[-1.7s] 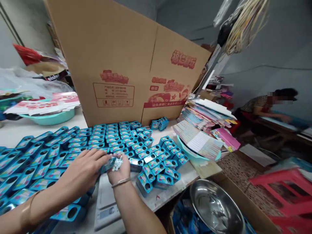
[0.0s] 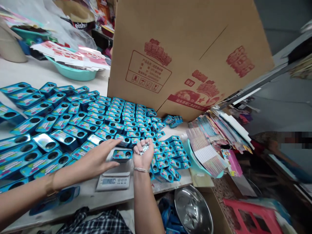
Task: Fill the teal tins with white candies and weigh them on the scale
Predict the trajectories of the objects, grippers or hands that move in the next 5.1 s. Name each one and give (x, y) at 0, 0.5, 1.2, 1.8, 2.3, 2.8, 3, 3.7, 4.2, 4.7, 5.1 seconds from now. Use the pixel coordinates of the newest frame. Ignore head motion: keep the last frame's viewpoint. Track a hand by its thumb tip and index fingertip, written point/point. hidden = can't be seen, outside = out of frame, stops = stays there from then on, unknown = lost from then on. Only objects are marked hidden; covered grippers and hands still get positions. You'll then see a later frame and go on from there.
teal tin: (122, 155) (126, 154) (124, 156) (124, 156) (124, 156) (124, 156) (125, 156) (180, 122) hidden hidden hidden
teal tin: (56, 200) (56, 200) (56, 200) (56, 200) (56, 200) (56, 200) (56, 200) (56, 200) (56, 200) (57, 207) (119, 163)
handful of white candies: (144, 150) (136, 151) (166, 154) (164, 158) (144, 155) (167, 164) (175, 167) (200, 186) (191, 182) (181, 178) (172, 175)
left hand: (118, 162)/(122, 142) (126, 159)/(130, 150) (104, 150)/(108, 136) (118, 153)/(120, 152) (136, 152)/(136, 152) (123, 155)/(126, 141) (123, 163)/(130, 150) (181, 127)/(184, 121) (166, 139)/(167, 123) (49, 213)/(62, 198) (118, 167)/(118, 160)
right hand: (150, 138)/(147, 143) (146, 140)/(142, 144) (170, 144)/(172, 151) (169, 148)/(169, 153) (149, 146)/(150, 149) (172, 154)/(173, 159) (178, 159)/(179, 163) (204, 179)/(203, 184) (200, 185)/(206, 188) (180, 163)/(183, 167) (177, 163)/(178, 169)

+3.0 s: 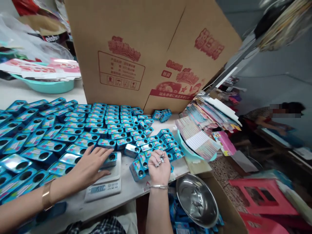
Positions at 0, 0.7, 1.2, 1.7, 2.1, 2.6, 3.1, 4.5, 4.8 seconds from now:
teal tin: (109, 160) (164, 116) hidden hidden hidden hidden hidden hidden hidden
teal tin: (45, 216) (45, 216) (45, 216) (36, 230) (101, 169) (103, 165) (103, 165) (105, 163) (101, 164)
handful of white candies: (159, 160) (190, 173) (179, 172) (167, 170) (156, 168) (143, 162) (135, 157) (121, 153) (130, 151)
left hand: (108, 168)/(114, 154) (165, 120)/(168, 114) (145, 134)/(145, 118) outside/(40, 220) (101, 173)/(100, 166) unknown
right hand: (161, 151)/(163, 156) (192, 166)/(193, 171) (189, 172)/(196, 174) (161, 155)/(165, 158) (159, 155)/(161, 161) (146, 149)/(148, 154) (139, 145)/(138, 150) (128, 140)/(126, 146) (135, 139)/(134, 145)

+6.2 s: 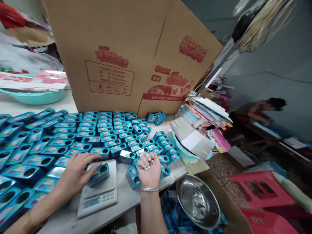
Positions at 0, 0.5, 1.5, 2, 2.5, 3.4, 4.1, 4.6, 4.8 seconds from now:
teal tin: (99, 174) (142, 122) (165, 135) (163, 132) hidden hidden hidden hidden hidden
teal tin: hidden hidden hidden hidden (165, 116) (100, 168) (97, 167) stops
teal tin: hidden hidden hidden hidden hidden (95, 185) outside outside outside
handful of white candies: (149, 164) (178, 181) (198, 193) (198, 191) (198, 190) (159, 183) (139, 169) (125, 162) (121, 158)
left hand: (101, 166)/(103, 159) (145, 127)/(141, 117) (171, 139)/(167, 130) (164, 134)/(164, 129) (166, 122)/(171, 107) (95, 182)/(115, 168) outside/(42, 226) (58, 211)/(54, 181) (96, 172)/(92, 153)
right hand: (153, 152)/(153, 159) (184, 168)/(182, 175) (200, 184)/(198, 190) unknown

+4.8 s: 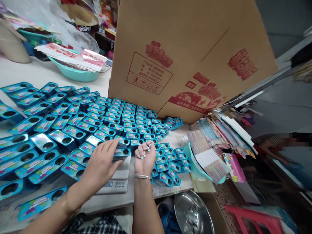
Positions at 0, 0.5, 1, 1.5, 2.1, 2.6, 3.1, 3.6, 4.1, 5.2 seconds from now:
handful of white candies: (145, 153) (134, 149) (145, 148) (148, 149) (141, 148) (139, 149) (138, 148) (136, 150) (153, 151) (134, 180)
left hand: (121, 159)/(121, 141) (127, 157)/(129, 148) (121, 157)/(118, 140) (97, 168)/(96, 150) (118, 161)/(117, 146) (127, 157)/(128, 146) (126, 157)/(126, 145) (124, 158)/(124, 146) (121, 158)/(120, 144) (118, 196)/(128, 189)
right hand: (152, 141)/(149, 145) (142, 138)/(138, 144) (150, 139)/(149, 144) (151, 141)/(150, 146) (149, 140)/(146, 144) (145, 141)/(142, 146) (143, 141)/(141, 147) (140, 143)/(138, 150) (156, 143)/(155, 150) (140, 167)/(139, 174)

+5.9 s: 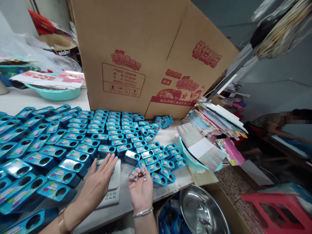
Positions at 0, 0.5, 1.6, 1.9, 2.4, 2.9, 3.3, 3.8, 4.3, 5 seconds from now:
teal tin: (104, 163) (109, 165) (164, 135) (174, 145) (171, 144) hidden hidden hidden hidden hidden
teal tin: hidden hidden hidden hidden hidden (179, 131) (124, 146) (106, 158) (104, 167) (104, 167)
teal tin: hidden hidden hidden hidden hidden (176, 141) (123, 158) (110, 175) (101, 202) (42, 233)
handful of white candies: (141, 177) (150, 178) (192, 200) (194, 199) (190, 203) (191, 201) (173, 189) (157, 189) (155, 187) (140, 179)
left hand: (108, 172)/(117, 157) (109, 165)/(117, 154) (170, 138)/(170, 134) (179, 149)/(177, 138) (173, 146)/(172, 141) (181, 139)/(183, 130) (124, 163)/(133, 151) (105, 182)/(119, 166) (82, 212)/(107, 193) outside/(56, 219)
right hand: (144, 166)/(143, 173) (153, 168)/(151, 175) (195, 192)/(190, 195) (199, 192)/(193, 195) (194, 194)/(188, 196) (194, 191)/(188, 195) (175, 177)/(175, 184) (160, 176)/(158, 185) (156, 174)/(157, 182) (141, 167)/(141, 174)

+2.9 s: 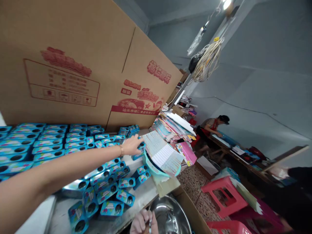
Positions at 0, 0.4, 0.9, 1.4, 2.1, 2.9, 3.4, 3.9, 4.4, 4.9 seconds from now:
teal tin: (139, 144) (46, 180) (11, 208) outside outside outside outside (24, 217) (75, 194) (76, 195)
teal tin: (137, 155) (39, 203) outside outside hidden hidden hidden hidden hidden hidden
handful of white candies: (150, 227) (122, 224) outside outside (69, 231) (22, 213) (63, 195) (116, 227) outside outside
left hand: (142, 152)/(144, 142) (38, 212)/(63, 184) outside/(38, 215) outside unknown
right hand: (153, 212)/(147, 221) (126, 205)/(126, 216) (101, 213)/(99, 228) (98, 211)/(97, 224) (75, 208)/(72, 220) (4, 210)/(2, 214) (51, 187)/(49, 196) (111, 214)/(104, 224) outside outside/(70, 225)

